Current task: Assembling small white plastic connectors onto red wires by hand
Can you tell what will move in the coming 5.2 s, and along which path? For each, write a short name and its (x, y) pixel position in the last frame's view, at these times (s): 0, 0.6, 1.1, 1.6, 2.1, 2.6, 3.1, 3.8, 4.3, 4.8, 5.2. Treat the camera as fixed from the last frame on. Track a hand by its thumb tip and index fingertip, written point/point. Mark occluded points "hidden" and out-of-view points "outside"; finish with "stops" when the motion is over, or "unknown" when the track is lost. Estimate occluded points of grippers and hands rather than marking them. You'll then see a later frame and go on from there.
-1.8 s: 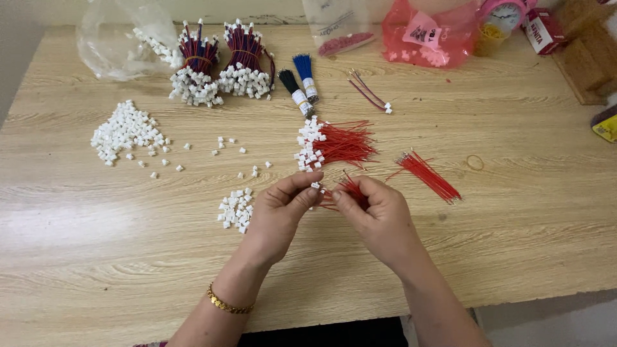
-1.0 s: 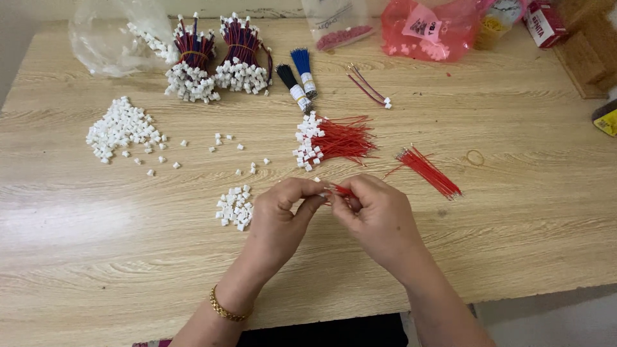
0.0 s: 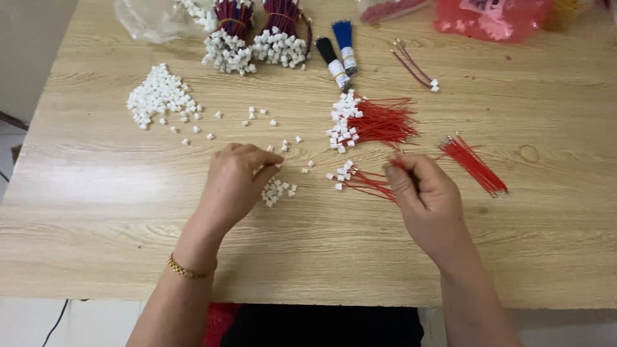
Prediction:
handful of red wires: (399, 165) (378, 174) (382, 173) (364, 178) (372, 182) (379, 176) (386, 178) (391, 180) (386, 182) (385, 174) (393, 166)
left hand: (277, 169)/(280, 162) (290, 171)/(289, 164) (286, 179)/(282, 175) (313, 174)/(319, 164) (347, 179)/(353, 175) (350, 178)/(357, 175) (356, 174)/(362, 171) (344, 174)/(356, 163) (344, 176)/(356, 170) (350, 173)/(359, 161) (299, 172)/(298, 168)
right hand: (395, 169)/(388, 171) (376, 179)/(372, 181) (379, 180)/(374, 175) (359, 183)/(355, 182) (360, 184)/(357, 183) (367, 180)/(365, 185) (371, 179)/(371, 179) (372, 180)/(373, 180) (369, 185)/(373, 190) (378, 178)/(373, 184) (383, 168)/(372, 173)

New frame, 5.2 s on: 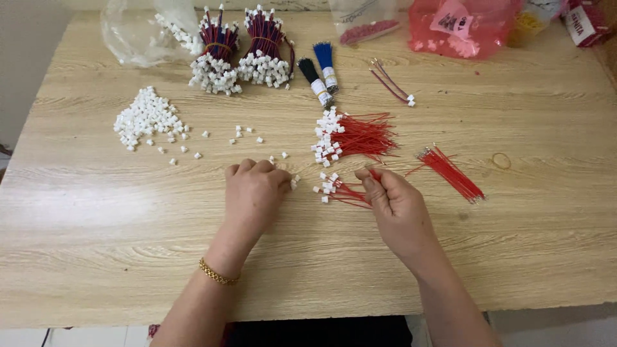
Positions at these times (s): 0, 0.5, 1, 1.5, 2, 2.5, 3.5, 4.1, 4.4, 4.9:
handful of red wires: (375, 175) (359, 187) (371, 188) (374, 188) (365, 193) (368, 191) (358, 183) (379, 184) (376, 185) (367, 189)
small white connector: hidden (337, 183) (345, 188) (340, 185) (343, 187) (352, 187) hidden hidden hidden hidden
left hand: (288, 185)/(286, 181) (334, 187)/(339, 176) (349, 189)/(348, 180) (335, 186)/(340, 178) (338, 188)/(343, 179) (346, 186)/(351, 178) (337, 182)/(343, 173) (339, 187)/(344, 172) (336, 188)/(341, 173) (338, 187)/(342, 177)
right hand: (365, 178)/(356, 183) (352, 185)/(347, 189) (351, 191)/(352, 190) (358, 192)/(356, 191) (353, 191)/(354, 194) (357, 190)/(354, 194) (353, 184)/(350, 187) (352, 186)/(356, 183) (356, 190)/(357, 189) (355, 191)/(359, 189)

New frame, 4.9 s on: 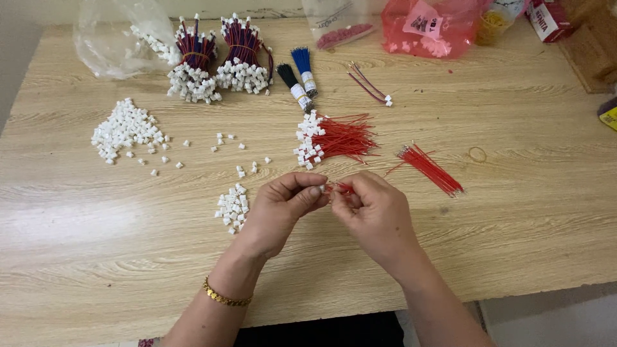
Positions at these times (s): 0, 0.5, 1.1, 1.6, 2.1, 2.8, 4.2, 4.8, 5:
handful of red wires: (345, 190) (347, 186) (346, 176) (343, 180) (336, 189) (341, 187) (347, 191) stops
left hand: (319, 190)/(322, 179) (320, 187)/(325, 178) (241, 179)/(238, 168) (244, 174)/(242, 171) (321, 187)/(321, 179) (317, 186)/(323, 182) stops
right hand: (333, 193)/(338, 191) (332, 191)/(335, 194) (340, 178)/(330, 178) (343, 183)/(336, 187) (332, 191)/(329, 195) (336, 188)/(333, 191) (334, 193)/(336, 199) (335, 192)/(339, 198) (330, 196)/(335, 201)

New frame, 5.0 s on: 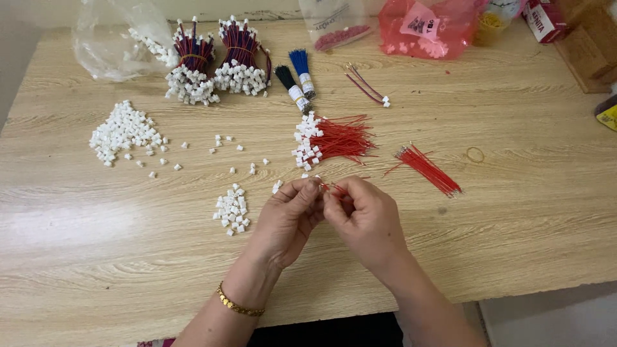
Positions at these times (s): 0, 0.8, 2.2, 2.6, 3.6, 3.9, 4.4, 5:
handful of red wires: (339, 192) (353, 190) (332, 187) (334, 179) (342, 188) (347, 186) (342, 194) (340, 193)
small white connector: hidden hidden hidden hidden (231, 148) (239, 149) (221, 147) (203, 145)
left hand: (310, 184)/(317, 182) (318, 184)/(326, 180) (315, 174)/(319, 181) (245, 160)/(242, 147) (219, 148)/(232, 136) (226, 149)/(239, 139) (222, 170)/(215, 156) (229, 191)/(234, 182)
right hand: (326, 195)/(332, 201) (340, 195)/(346, 201) (324, 187)/(324, 191) (327, 173)/(325, 182) (336, 193)/(334, 187) (346, 189)/(340, 187) (341, 199)/(335, 195) (339, 197)/(334, 197)

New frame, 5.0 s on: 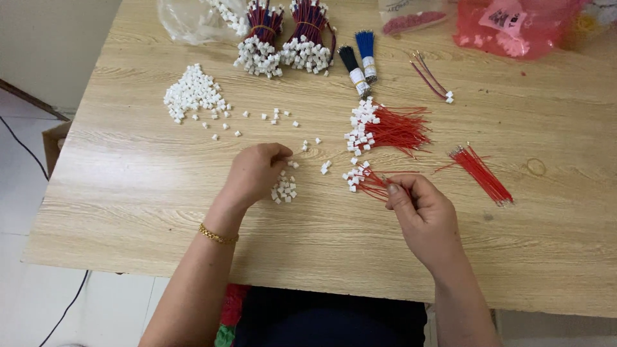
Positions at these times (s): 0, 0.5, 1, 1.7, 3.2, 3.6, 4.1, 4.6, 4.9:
handful of red wires: (395, 183) (394, 180) (396, 179) (397, 177) (395, 178) (405, 163) (418, 178) (422, 176) (419, 181)
small white connector: hidden (307, 158) (382, 176) (378, 175) (375, 174) hidden hidden hidden hidden
small white connector: hidden hidden hidden hidden hidden hidden hidden (368, 160) (379, 170)
left hand: (283, 163)/(287, 155) (309, 165)/(305, 156) (378, 182)/(382, 175) (376, 177)/(380, 173) (370, 179)/(377, 165) (296, 179)/(295, 171) (296, 175)/(292, 180) (361, 157)/(371, 155) (374, 163)/(381, 162)
right hand: (394, 187)/(388, 186) (387, 187)/(384, 182) (389, 181)/(384, 181) (387, 181)/(387, 176) (388, 178)/(385, 181) (402, 165)/(391, 159) (404, 177)/(406, 174) (407, 176)/(405, 176) (405, 180)/(406, 181)

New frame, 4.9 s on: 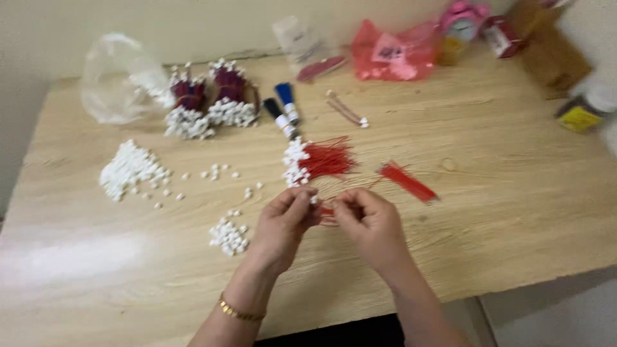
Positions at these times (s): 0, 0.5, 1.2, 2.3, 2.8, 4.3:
handful of red wires: (345, 202) (339, 203) (333, 206) (334, 198) (328, 204) (328, 199)
small white connector: hidden hidden hidden hidden (255, 196) (319, 210)
left hand: (307, 195)/(314, 193) (309, 196)/(317, 195) (311, 197)/(317, 195) (228, 221)/(227, 217) (250, 201)/(257, 189) (314, 214)/(318, 205)
right hand: (333, 205)/(335, 205) (330, 208)/(329, 211) (326, 208)/(328, 210) (327, 203)/(330, 203) (319, 208)/(317, 204) (321, 215)/(321, 211)

